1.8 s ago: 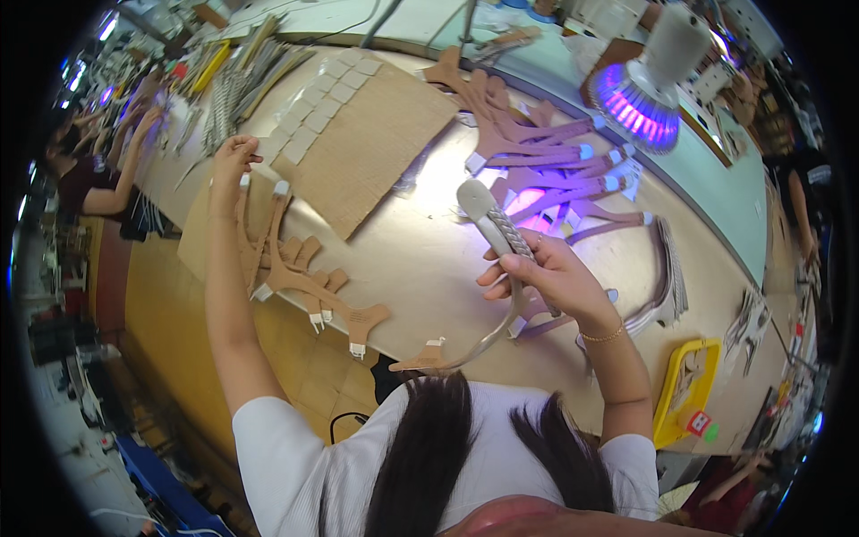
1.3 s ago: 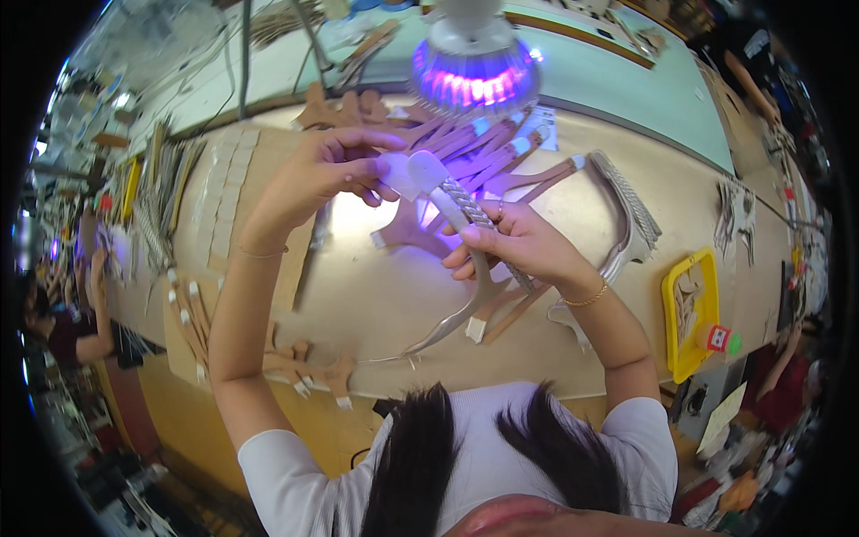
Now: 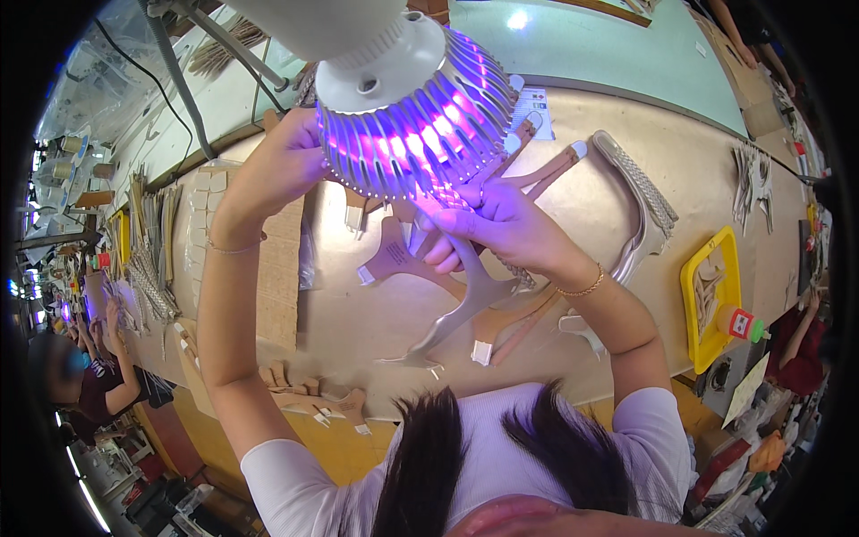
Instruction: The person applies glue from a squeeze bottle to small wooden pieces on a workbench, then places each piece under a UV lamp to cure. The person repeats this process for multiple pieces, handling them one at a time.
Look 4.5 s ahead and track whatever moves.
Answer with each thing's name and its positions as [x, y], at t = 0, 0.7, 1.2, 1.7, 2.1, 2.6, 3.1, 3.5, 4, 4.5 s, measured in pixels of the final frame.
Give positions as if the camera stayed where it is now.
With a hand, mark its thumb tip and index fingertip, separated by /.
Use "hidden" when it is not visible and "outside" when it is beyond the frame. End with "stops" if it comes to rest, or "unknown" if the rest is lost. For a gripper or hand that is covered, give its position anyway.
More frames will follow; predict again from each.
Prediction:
silver braided sandal strap with tan backing: [476, 275] [475, 275] [475, 277] [475, 276] [475, 283] [476, 288] [478, 290] [480, 298] [484, 301] [484, 286]
left hand: [361, 142]/[377, 136] [355, 137]/[375, 134] [355, 137]/[382, 133] [365, 141]/[383, 128] [384, 178]/[393, 152] [388, 183]/[394, 160] [404, 180]/[403, 178] [406, 187]/[411, 192] [412, 217]/[418, 184] [411, 193]/[407, 203]
right hand: [441, 212]/[426, 225] [440, 213]/[425, 225] [442, 213]/[425, 218] [442, 213]/[425, 221] [443, 214]/[432, 227] [444, 221]/[429, 234] [442, 225]/[430, 239] [442, 235]/[428, 246] [450, 239]/[435, 244] [448, 212]/[428, 216]

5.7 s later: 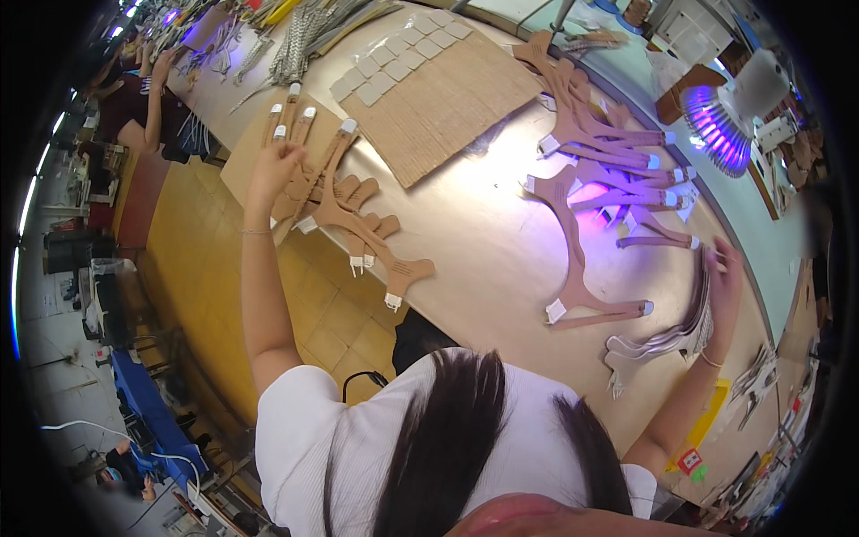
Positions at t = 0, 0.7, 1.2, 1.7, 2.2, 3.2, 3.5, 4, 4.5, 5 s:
silver braided sandal strap with tan backing: [330, 212] [323, 204] [507, 252] [543, 262] [550, 269] [601, 242] stops
small beige square patch: [341, 90] [341, 90] [341, 90] [363, 98] [363, 88] [641, 126] [646, 131] [645, 132] [649, 130] [653, 129]
left hand: [306, 150]/[301, 148] [328, 173]/[315, 176] [362, 77]/[352, 82] [363, 91]/[353, 93] [349, 81]/[345, 83] [620, 128]/[639, 125] [624, 135]/[646, 134] [619, 130]/[638, 132] [624, 128]/[644, 131] [630, 128]/[646, 131]
right hand: [709, 255]/[715, 240] [344, 248]/[371, 174] [505, 216]/[481, 196] [553, 240]/[538, 210] [567, 237]/[547, 230] [622, 201]/[605, 188] stops

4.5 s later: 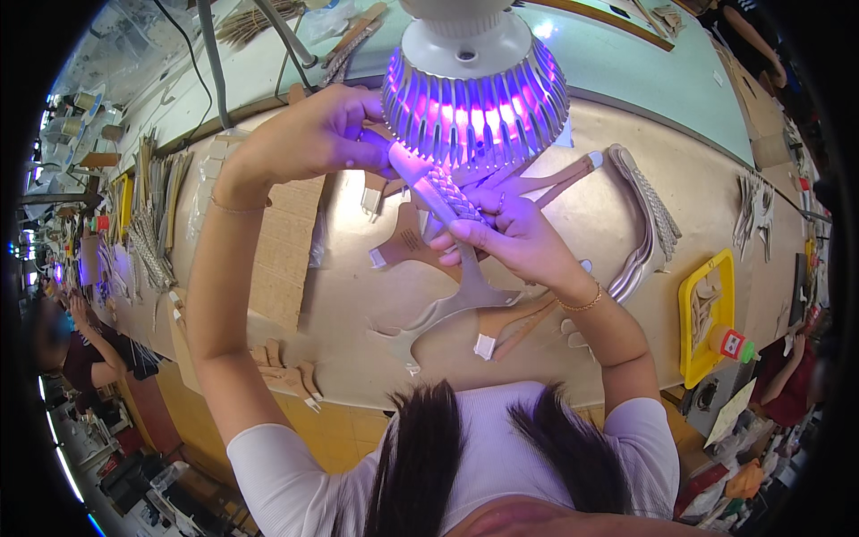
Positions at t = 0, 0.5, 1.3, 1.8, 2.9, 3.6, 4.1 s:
silver braided sandal strap with tan backing: [471, 273] [471, 274] [470, 275] [471, 276] [463, 307] [453, 419] [699, 461]
small beige square patch: [403, 157] [402, 158] [399, 157] [408, 164] [416, 235] [320, 243] [365, 258]
left hand: [393, 159]/[423, 134] [395, 158]/[424, 134] [394, 160]/[428, 136] [403, 164]/[425, 130] [395, 172]/[377, 89] [298, 179]/[289, 126] [332, 220]/[340, 192]
right hand: [458, 227]/[439, 213] [457, 226]/[440, 213] [453, 220]/[442, 219] [454, 222]/[440, 219] [442, 293]/[439, 280] [424, 426]/[418, 406] [760, 453]/[740, 424]

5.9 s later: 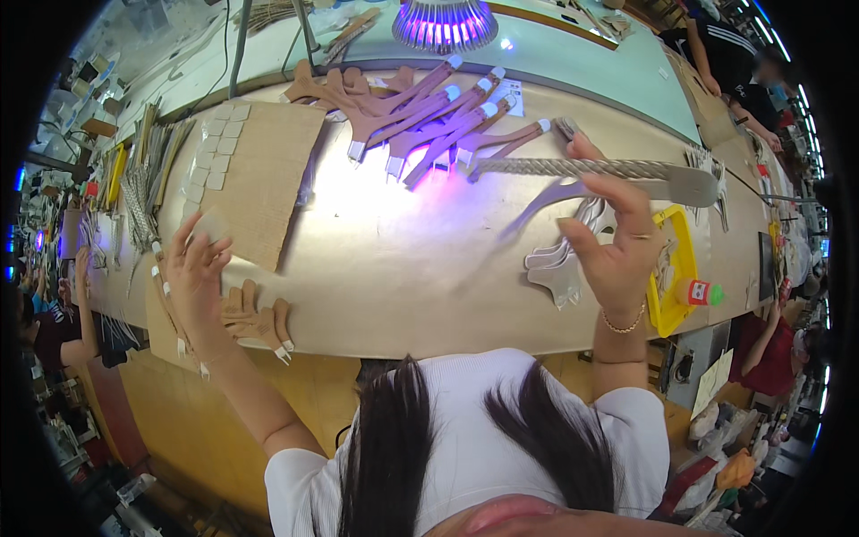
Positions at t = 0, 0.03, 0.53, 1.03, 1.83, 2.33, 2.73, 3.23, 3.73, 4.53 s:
silver braided sandal strap with tan backing: [591, 181] [594, 182] [601, 132] [503, 157] [479, 143] stops
small beige square patch: [211, 227] [217, 219] [325, 128] [396, 125] hidden hidden hidden hidden hidden hidden
left hand: [200, 239]/[197, 216] [208, 227]/[206, 203] [310, 125]/[321, 103] [381, 122]/[397, 104] [398, 75]/[413, 76] [394, 75]/[412, 73] [394, 76]/[410, 78] [395, 74]/[409, 74] [399, 63]/[412, 69] [420, 92]/[419, 91]
right hand: [566, 214]/[583, 178] [575, 212]/[600, 176] [635, 77]/[599, 18] [469, 142]/[460, 142] [438, 121]/[434, 131] stops

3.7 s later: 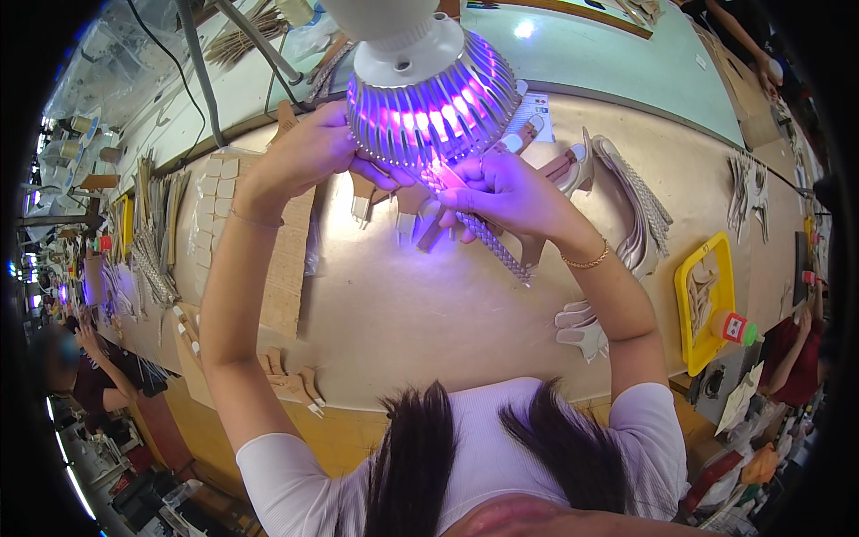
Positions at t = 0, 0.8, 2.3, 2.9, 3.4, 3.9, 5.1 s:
silver braided sandal strap with tan backing: [497, 212] [498, 216] [497, 227] [655, 237] [731, 342] [738, 316] [628, 272]
small beige square patch: hidden hidden [431, 167] [735, 166] hidden hidden hidden
left hand: [386, 122]/[406, 121] [419, 160]/[419, 151] [441, 179]/[436, 177] [404, 267]/[401, 199] [560, 320]/[540, 230] [507, 313]/[501, 257] [196, 371]/[189, 374]
right hand: [446, 197]/[442, 202] [442, 203]/[436, 208] [464, 216]/[448, 207] [717, 283]/[670, 271] [815, 364]/[797, 305] [825, 316]/[808, 276] [411, 369]/[389, 346]

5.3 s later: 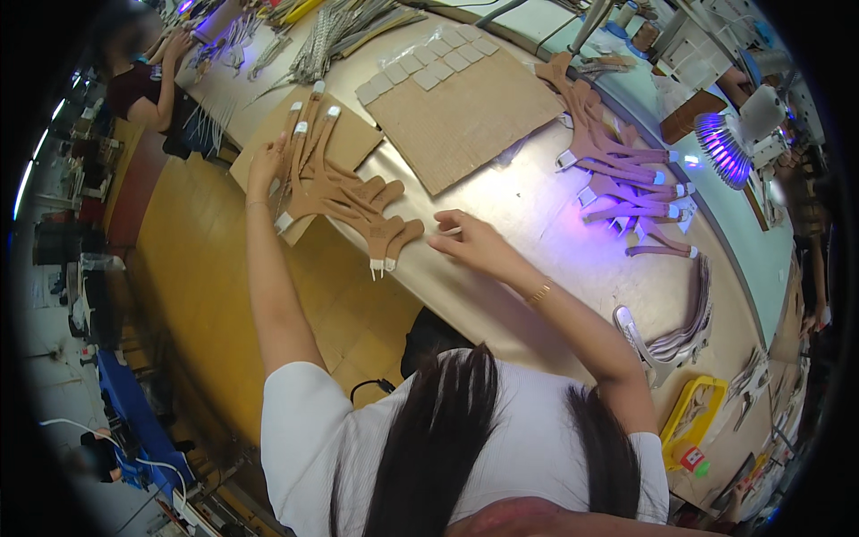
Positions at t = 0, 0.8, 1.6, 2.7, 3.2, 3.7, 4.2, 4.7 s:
bunch of tan sandal straps: [326, 188] [425, 272] [514, 282] [544, 275] stops
silver braided sandal strap with tan backing: hidden hidden hidden [637, 274] [716, 274] [705, 318] [695, 262] [684, 267]
small beige square patch: [366, 94] [366, 94] [366, 94] [366, 94] [444, 107] [569, 147] [645, 174] [638, 180]
left hand: [285, 134]/[276, 148] [380, 248]/[364, 238] [408, 213]/[402, 225] [394, 63]/[390, 66] [370, 71]/[372, 69] [571, 142]/[577, 116] [654, 154]/[661, 142] [652, 161]/[653, 153]
right hand: [434, 238]/[441, 217] [541, 297]/[538, 287] [475, 297]/[493, 267] [653, 267]/[634, 229] [702, 293]/[705, 261] [710, 279]/[698, 272] [690, 201]/[677, 205] [676, 203]/[664, 203]

